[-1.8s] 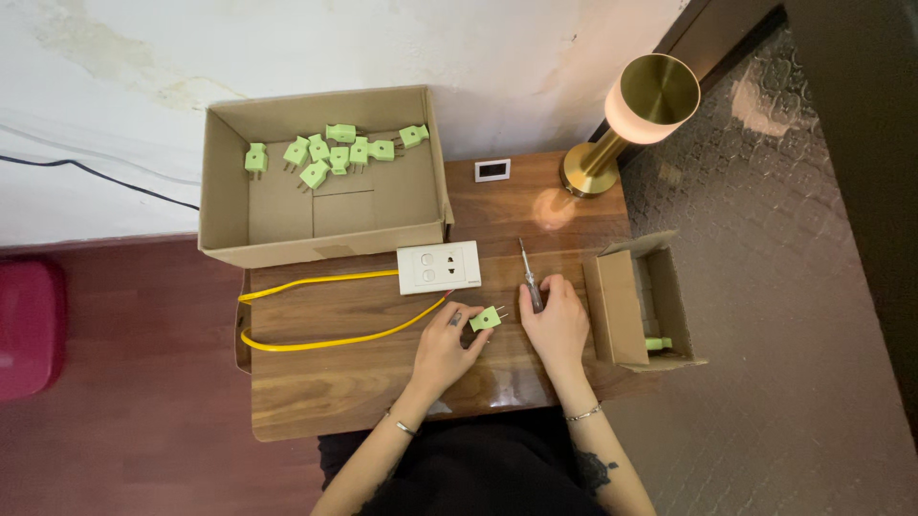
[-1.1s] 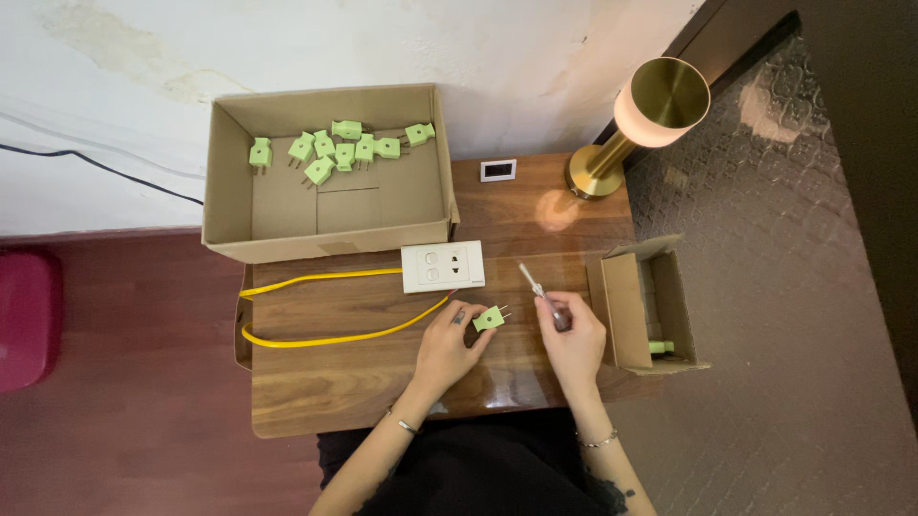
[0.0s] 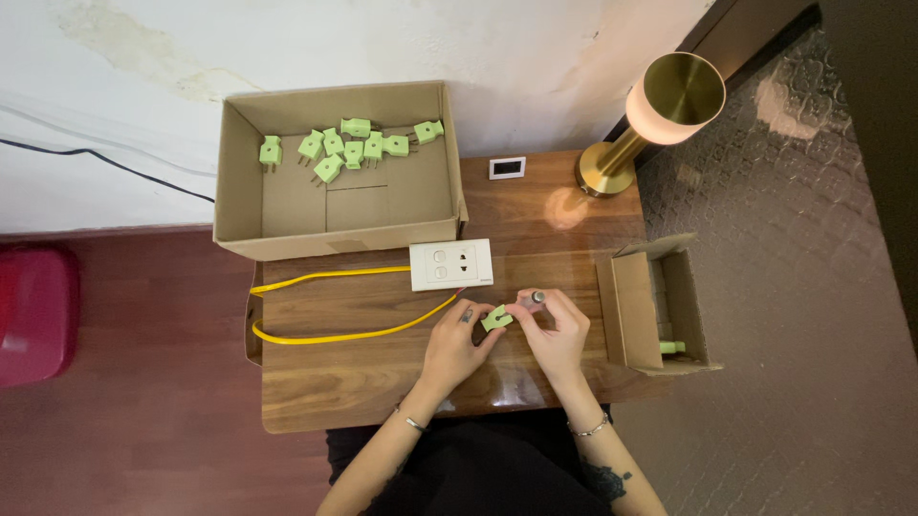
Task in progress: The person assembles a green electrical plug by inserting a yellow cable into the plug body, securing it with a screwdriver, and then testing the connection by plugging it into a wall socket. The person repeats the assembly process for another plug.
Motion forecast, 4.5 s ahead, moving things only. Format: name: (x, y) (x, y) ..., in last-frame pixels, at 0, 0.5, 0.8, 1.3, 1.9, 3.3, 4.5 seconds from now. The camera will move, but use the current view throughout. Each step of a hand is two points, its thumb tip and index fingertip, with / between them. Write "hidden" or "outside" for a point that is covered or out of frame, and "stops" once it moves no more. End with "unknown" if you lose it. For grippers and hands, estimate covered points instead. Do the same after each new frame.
clear-handled tester screwdriver: (524, 305) (517, 306) (518, 309) (516, 317) (510, 324) (521, 305) (510, 310)
right hand: (509, 301)/(518, 300) (500, 304)/(514, 300) (500, 307)/(511, 303) (498, 316)/(507, 312) (507, 320)/(496, 324) (509, 304)/(516, 298) (506, 314)/(502, 305)

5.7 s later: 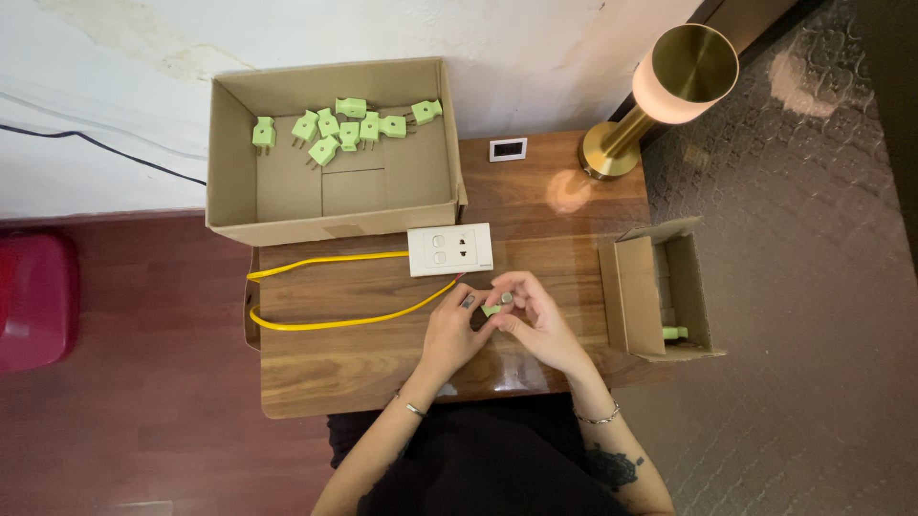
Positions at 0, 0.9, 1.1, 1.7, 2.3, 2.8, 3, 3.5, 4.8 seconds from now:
clear-handled tester screwdriver: (503, 300) (512, 303) (508, 296) (513, 298) (524, 296) (512, 290) (516, 293) (515, 294) (509, 301)
right hand: (493, 318)/(495, 281) (498, 310)/(505, 297) (511, 300)/(495, 290) (503, 305)/(497, 298) (509, 302)/(510, 292) (509, 302)/(502, 270) (493, 311)/(502, 284) (510, 300)/(498, 281) (507, 300)/(500, 296)

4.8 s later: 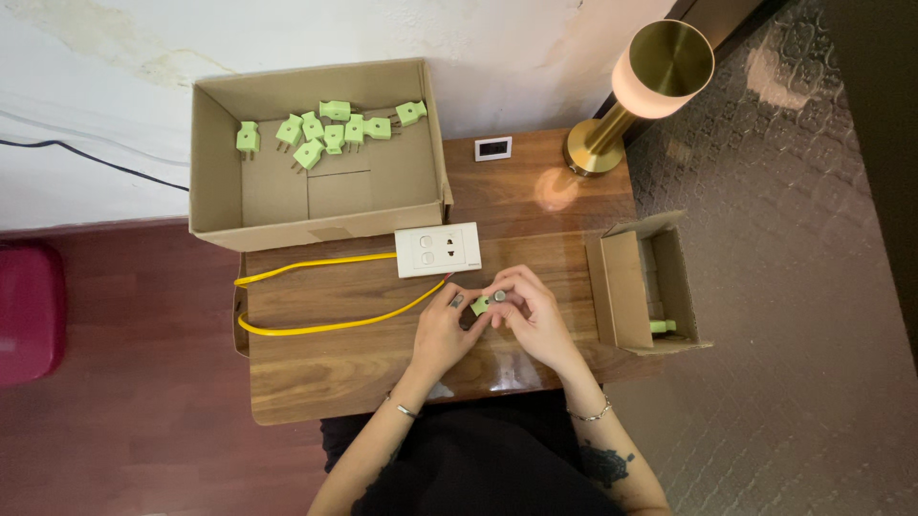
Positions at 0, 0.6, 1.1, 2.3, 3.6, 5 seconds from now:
right hand: (495, 298)/(487, 293) (484, 307)/(488, 295) (502, 295)/(489, 256) (484, 307)/(487, 294) (502, 292)/(480, 277) (491, 305)/(482, 298)

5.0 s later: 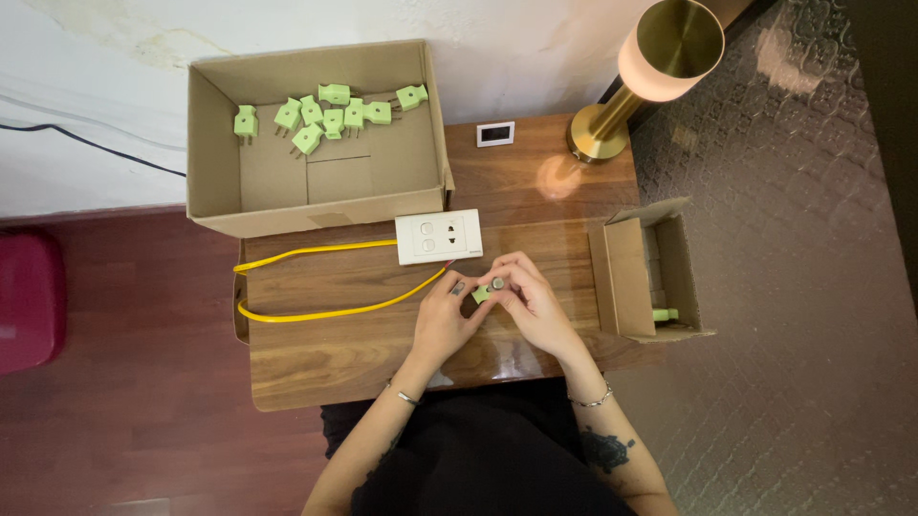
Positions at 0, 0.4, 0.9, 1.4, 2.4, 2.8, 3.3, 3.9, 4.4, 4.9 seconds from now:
clear-handled tester screwdriver: (495, 285) (494, 282) (492, 282) (496, 284) (500, 283) (499, 285) (501, 284) (542, 252) (523, 237) (522, 236)
right hand: (492, 291)/(484, 284) (495, 288)/(484, 257) (496, 285)/(480, 277) (479, 306)/(479, 265) (481, 297)/(484, 270) (487, 291)/(487, 279) (486, 290)/(487, 277) (550, 252)/(557, 247) (529, 257)/(540, 258) (529, 270)/(527, 266)

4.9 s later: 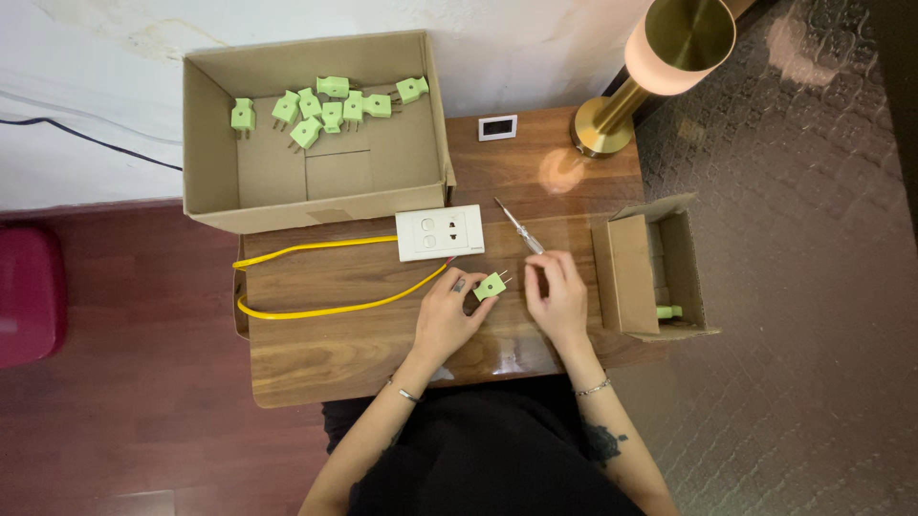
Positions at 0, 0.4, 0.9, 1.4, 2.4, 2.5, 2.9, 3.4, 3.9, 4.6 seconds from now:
green plug cover: (489, 287) (488, 286) (484, 303) (483, 298) (482, 300) (482, 301) (492, 290) (500, 264) (495, 272) (508, 261)
brass plug prong: (503, 272) (502, 272) (501, 293) hidden hidden hidden (502, 297) stops
brass plug prong: (508, 280) (506, 279) (504, 302) stops
left hand: (491, 300)/(485, 280) (493, 300)/(483, 281) (484, 318)/(482, 297) stops
right hand: (531, 267)/(528, 262) (514, 281)/(511, 271) (519, 277)/(510, 271) (495, 309)/(497, 288) (495, 314)/(490, 291) (496, 314)/(491, 292) (501, 303)/(500, 279) (512, 279)/(512, 260) (511, 281)/(505, 275) (518, 272)/(514, 265)

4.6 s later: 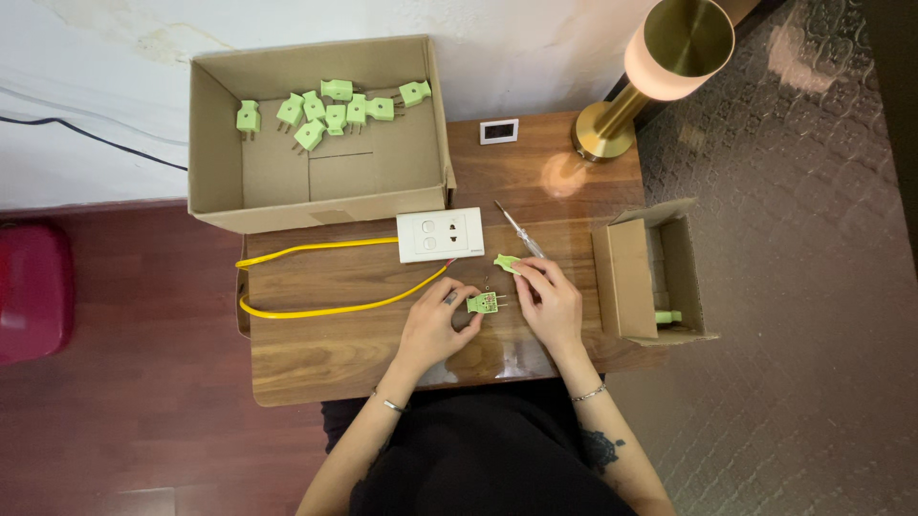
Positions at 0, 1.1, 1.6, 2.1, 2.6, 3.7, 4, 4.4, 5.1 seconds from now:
left hand: (477, 317)/(478, 296) (478, 317)/(477, 296) (479, 316)/(477, 297) (479, 316)/(477, 297) (478, 316)/(478, 297) (478, 315)/(478, 296) (478, 316)/(478, 297) (480, 315)/(478, 296) (436, 284)/(436, 275)
right hand: (518, 275)/(514, 268) (506, 296)/(505, 298) (509, 293)/(506, 292) (514, 284)/(512, 283) (508, 299)/(505, 293) (507, 300)/(507, 299) (512, 294)/(510, 291) (513, 292)/(512, 289) (490, 312)/(490, 293)

